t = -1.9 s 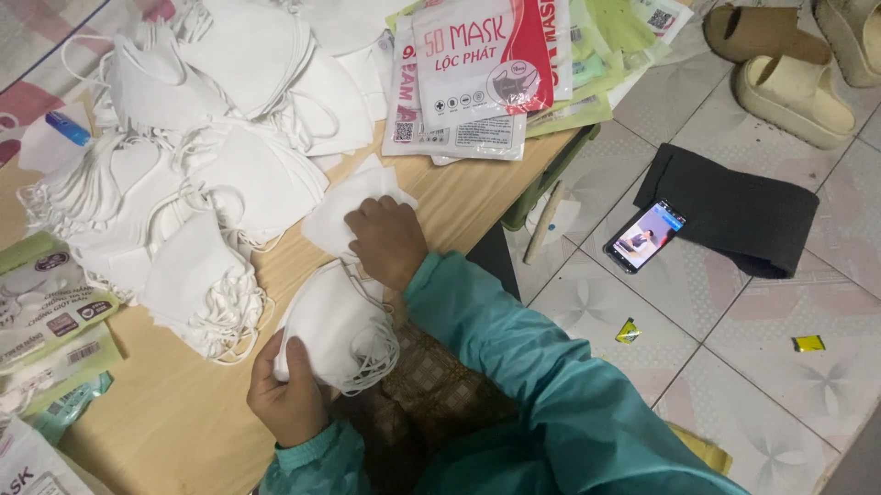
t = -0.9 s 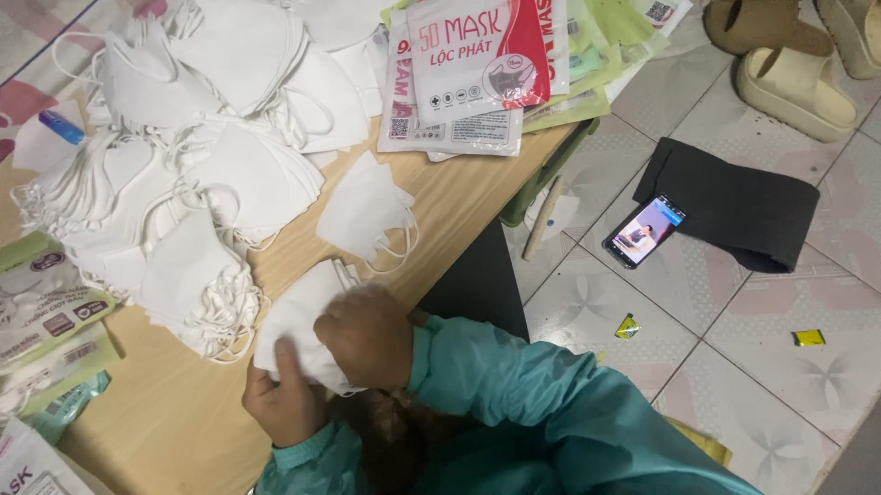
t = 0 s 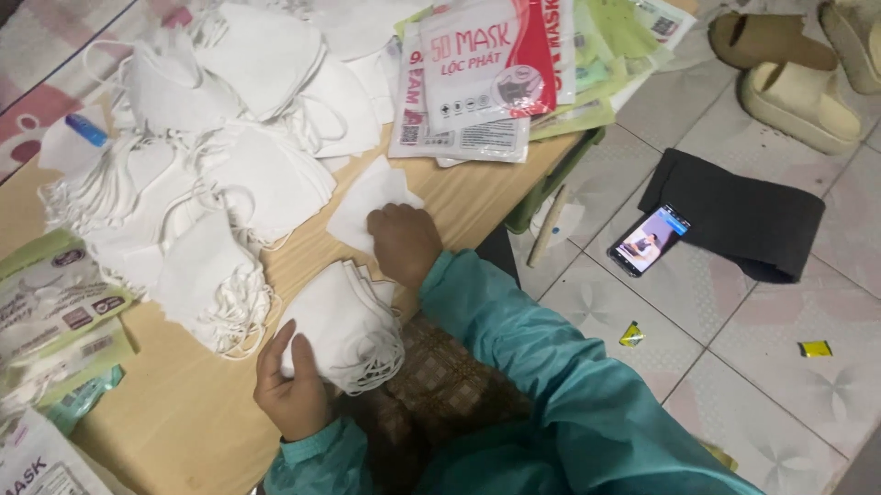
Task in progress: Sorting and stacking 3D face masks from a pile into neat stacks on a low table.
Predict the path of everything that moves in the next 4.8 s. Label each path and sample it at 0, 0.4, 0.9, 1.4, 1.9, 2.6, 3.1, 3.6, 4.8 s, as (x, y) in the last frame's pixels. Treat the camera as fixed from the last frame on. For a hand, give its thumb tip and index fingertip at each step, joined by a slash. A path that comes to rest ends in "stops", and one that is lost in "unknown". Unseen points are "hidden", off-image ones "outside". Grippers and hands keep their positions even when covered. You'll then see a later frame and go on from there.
stack of white masks: (343, 325) (323, 345) (339, 329) (337, 329) (326, 333) (349, 340) (351, 340) (352, 340) (344, 344)
small bunch of white masks: (271, 179) (271, 179) (271, 179) (271, 179) (271, 179) (263, 187) (332, 174) (348, 168) (350, 168)
white folded mask: (365, 213) (319, 290) (334, 323) hidden hidden hidden hidden hidden hidden
white folded mask: hidden (372, 200) (372, 200) (351, 224) (316, 327) (338, 332) hidden hidden hidden
left hand: (301, 344)/(293, 327) (259, 362)/(289, 334) (294, 347)/(287, 333) (297, 351)/(293, 335) (306, 351)/(296, 337) (309, 354)/(301, 343) (311, 356)/(303, 342) (311, 355)/(302, 344) (295, 361)/(284, 342)
right hand: (382, 237)/(377, 231) (340, 305)/(334, 301) (367, 252)/(360, 233) (361, 254)/(355, 243) (330, 351)/(323, 346) (277, 213)/(297, 187) (362, 173)/(354, 141) (371, 200)/(369, 177) (374, 212)/(362, 196)

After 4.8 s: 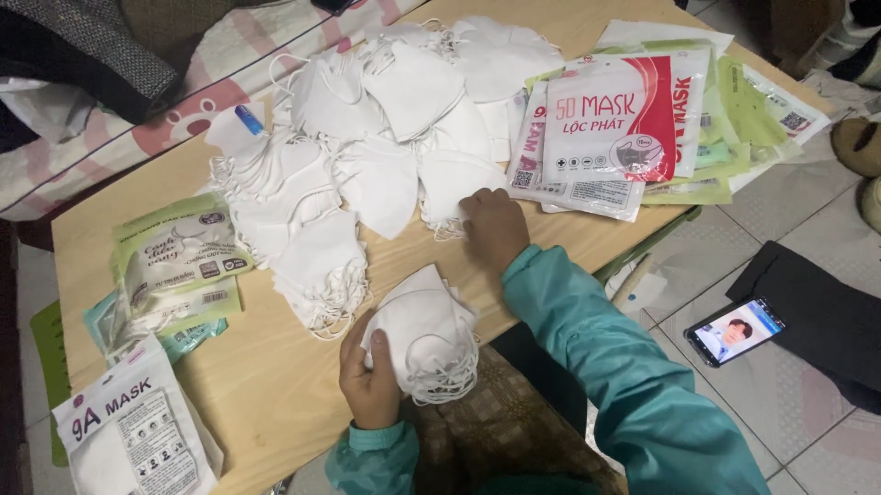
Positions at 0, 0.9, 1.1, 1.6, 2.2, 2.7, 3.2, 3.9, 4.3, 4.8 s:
stack of white masks: (424, 334) (422, 348) (416, 350) (422, 325) (420, 316) (391, 314) (415, 320) stops
small bunch of white masks: (457, 186) (457, 186) (457, 186) (457, 186) (457, 186) (457, 186) (467, 174) (465, 221) (479, 212) (479, 212)
white folded mask: (457, 186) (412, 277) (400, 305) (420, 314) hidden hidden hidden hidden hidden hidden
white folded mask: hidden hidden hidden hidden (454, 172) (388, 310) (402, 315) hidden hidden hidden
white folded mask: hidden hidden hidden hidden hidden hidden hidden hidden (456, 222) (429, 223)
left hand: (380, 337)/(373, 318) (380, 337)/(374, 318) (365, 340)/(361, 317) (382, 330)/(382, 349) (380, 323)/(376, 307) (359, 328)/(366, 321) (376, 329)/(369, 308) (383, 330)/(372, 309) (383, 332)/(339, 307) (380, 323)/(384, 313)
right hand: (472, 224)/(465, 207) (467, 294)/(458, 280) (443, 316)/(437, 317) (461, 226)/(455, 203) (469, 200)/(469, 190) (434, 328)/(426, 325) (457, 218)/(450, 202) (478, 233)/(478, 220) (487, 231)/(486, 224) (469, 227)/(463, 228)

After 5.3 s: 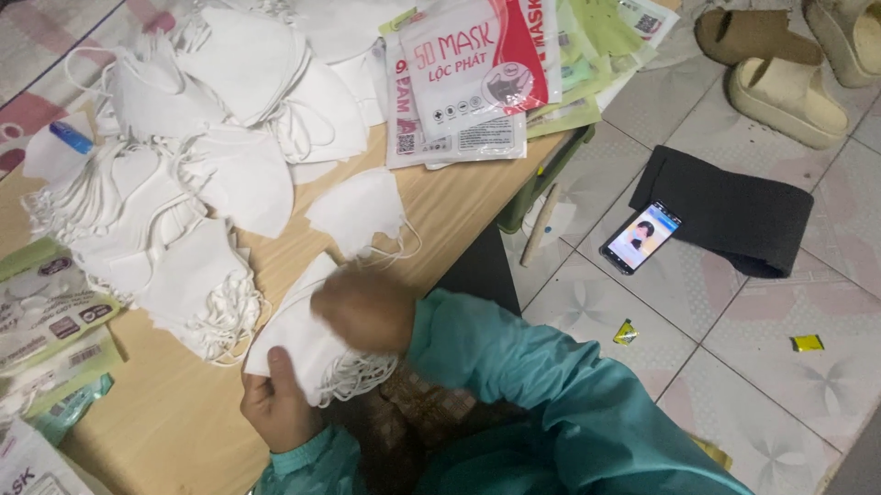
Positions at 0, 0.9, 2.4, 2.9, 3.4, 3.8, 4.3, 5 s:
stack of white masks: (306, 341) (325, 335) (328, 332) (305, 311) (188, 397) (199, 398) (315, 316) (324, 315)
thick bunch of white masks: hidden hidden hidden hidden (325, 313) (318, 250) (327, 187) (344, 188)
white folded mask: (358, 210) (327, 224) (320, 328) hidden hidden hidden hidden hidden
white folded mask: hidden hidden (354, 207) (292, 333) hidden hidden hidden hidden
left hand: (276, 356)/(274, 342) (285, 355)/(277, 342) (284, 353)/(270, 338) (266, 361)/(272, 342) (173, 432)/(181, 408) (197, 423)/(207, 393) (290, 336)/(226, 329) (302, 330)/(299, 313)
right hand: (326, 311)/(332, 315) (359, 241)/(354, 236) (369, 226)/(364, 224) (313, 357)/(317, 354) (326, 399)/(321, 391) (326, 289)/(307, 277) (345, 218)/(340, 185) (335, 214)/(328, 182)

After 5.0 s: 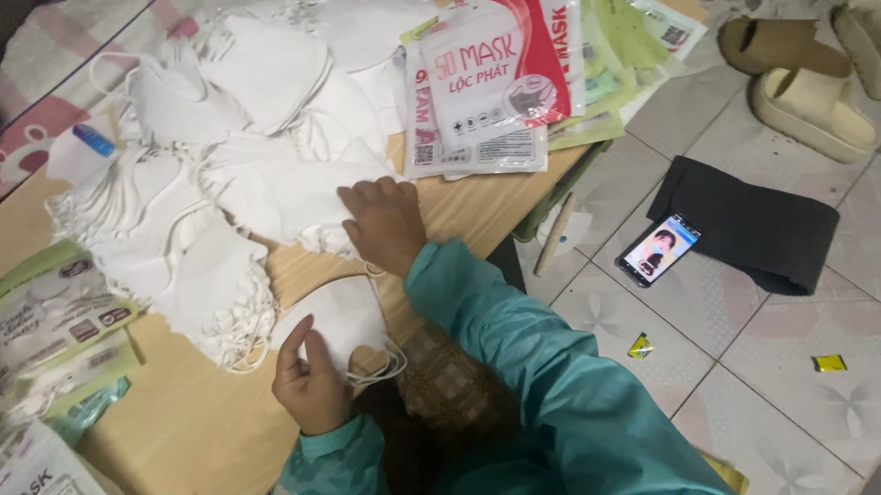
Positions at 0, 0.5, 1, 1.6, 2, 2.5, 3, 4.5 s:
stack of white masks: (335, 323) (333, 325) (310, 331) (319, 334) (324, 333) (329, 338) (339, 338) (318, 335)
white folded mask: (303, 197) (292, 199) (314, 333) (322, 328) (329, 313) (327, 332) (336, 331) hidden
white folded mask: hidden hidden hidden hidden hidden hidden (325, 196) (312, 323)
left hand: (312, 338)/(309, 321) (305, 338)/(305, 324) (271, 348)/(289, 338) (288, 346)/(301, 339) (291, 350)/(292, 335) (309, 352)/(263, 338) (320, 348)/(316, 330) (297, 351)/(302, 349)
right hand: (348, 222)/(342, 189) (343, 210)/(340, 204) (361, 331)/(358, 327) (363, 303)/(355, 288) (379, 284)/(374, 277) (369, 288)/(365, 283) (361, 218)/(362, 198) (354, 313)/(363, 310)

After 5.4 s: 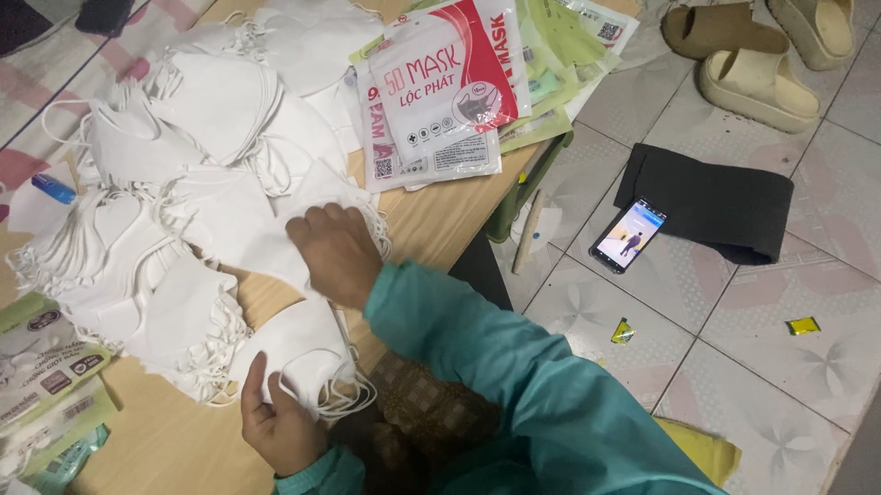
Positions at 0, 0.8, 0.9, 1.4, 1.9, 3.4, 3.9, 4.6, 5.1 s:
stack of white masks: (300, 355) (283, 375) (283, 380) (293, 368) (311, 363) (304, 362) stops
white folded mask: (279, 254) (265, 345) (265, 370) (290, 364) hidden hidden hidden hidden hidden
white folded mask: hidden hidden hidden hidden hidden hidden hidden (309, 227) (296, 241)
left hand: (276, 382)/(261, 359) (215, 414)/(252, 372) (205, 436)/(230, 362) (260, 387)/(262, 369) (280, 380)/(273, 363) (281, 386)/(224, 371) (284, 382)/(277, 366) (282, 384)/(275, 369) (276, 384)/(273, 368)
right hand: (315, 246)/(296, 235) (294, 336)/(290, 336) (290, 359)/(291, 362) (307, 317)/(302, 308) (327, 259)/(325, 242) (319, 259)/(319, 252) (321, 257)/(319, 253) (336, 247)/(325, 241) (322, 266)/(306, 258)

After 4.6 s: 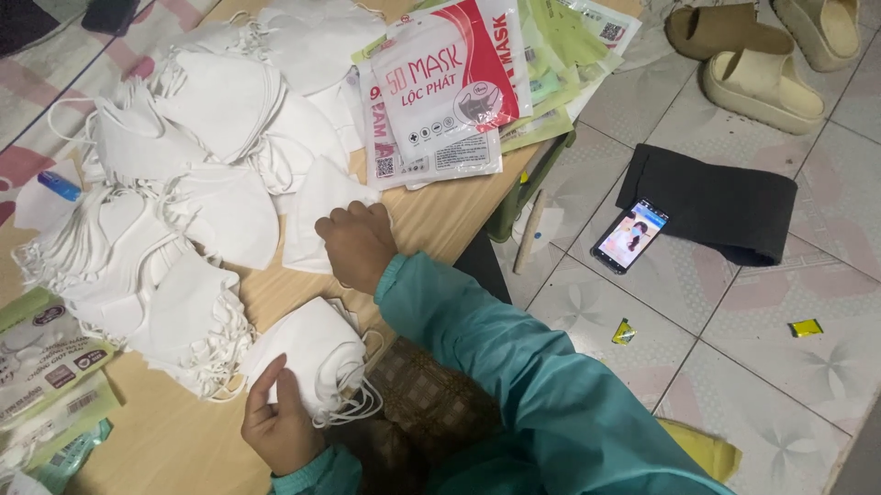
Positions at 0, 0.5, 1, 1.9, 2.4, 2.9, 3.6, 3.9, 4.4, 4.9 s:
stack of white masks: (306, 357) (305, 358) (293, 360) (306, 365) (294, 354) (308, 356) (312, 348) (286, 356) (315, 355) (314, 356)
white folded mask: (314, 223) (301, 236) (298, 335) hidden hidden hidden hidden hidden hidden hidden
white folded mask: hidden hidden (325, 222) (289, 284) (302, 338) (300, 349) hidden hidden hidden hidden
white folded mask: hidden hidden hidden hidden (324, 226) (313, 229) (286, 259) (283, 351) (303, 349) hidden
left hand: (285, 377)/(279, 362) (279, 377)/(277, 361) (279, 375)/(277, 361) (268, 383)/(277, 362) (272, 381)/(277, 367) (274, 379)/(280, 378) (281, 372)/(261, 357) (273, 395)/(261, 371) (280, 381)/(276, 368) (283, 380)/(269, 361)
right hand: (340, 243)/(330, 237) (326, 261)/(310, 252) (313, 354)/(312, 359) (314, 307)/(309, 299) (316, 388)/(317, 377) (327, 266)/(319, 246) (316, 250)/(306, 243) (304, 363)/(301, 362) (337, 271)/(326, 251) (317, 288)/(317, 276)

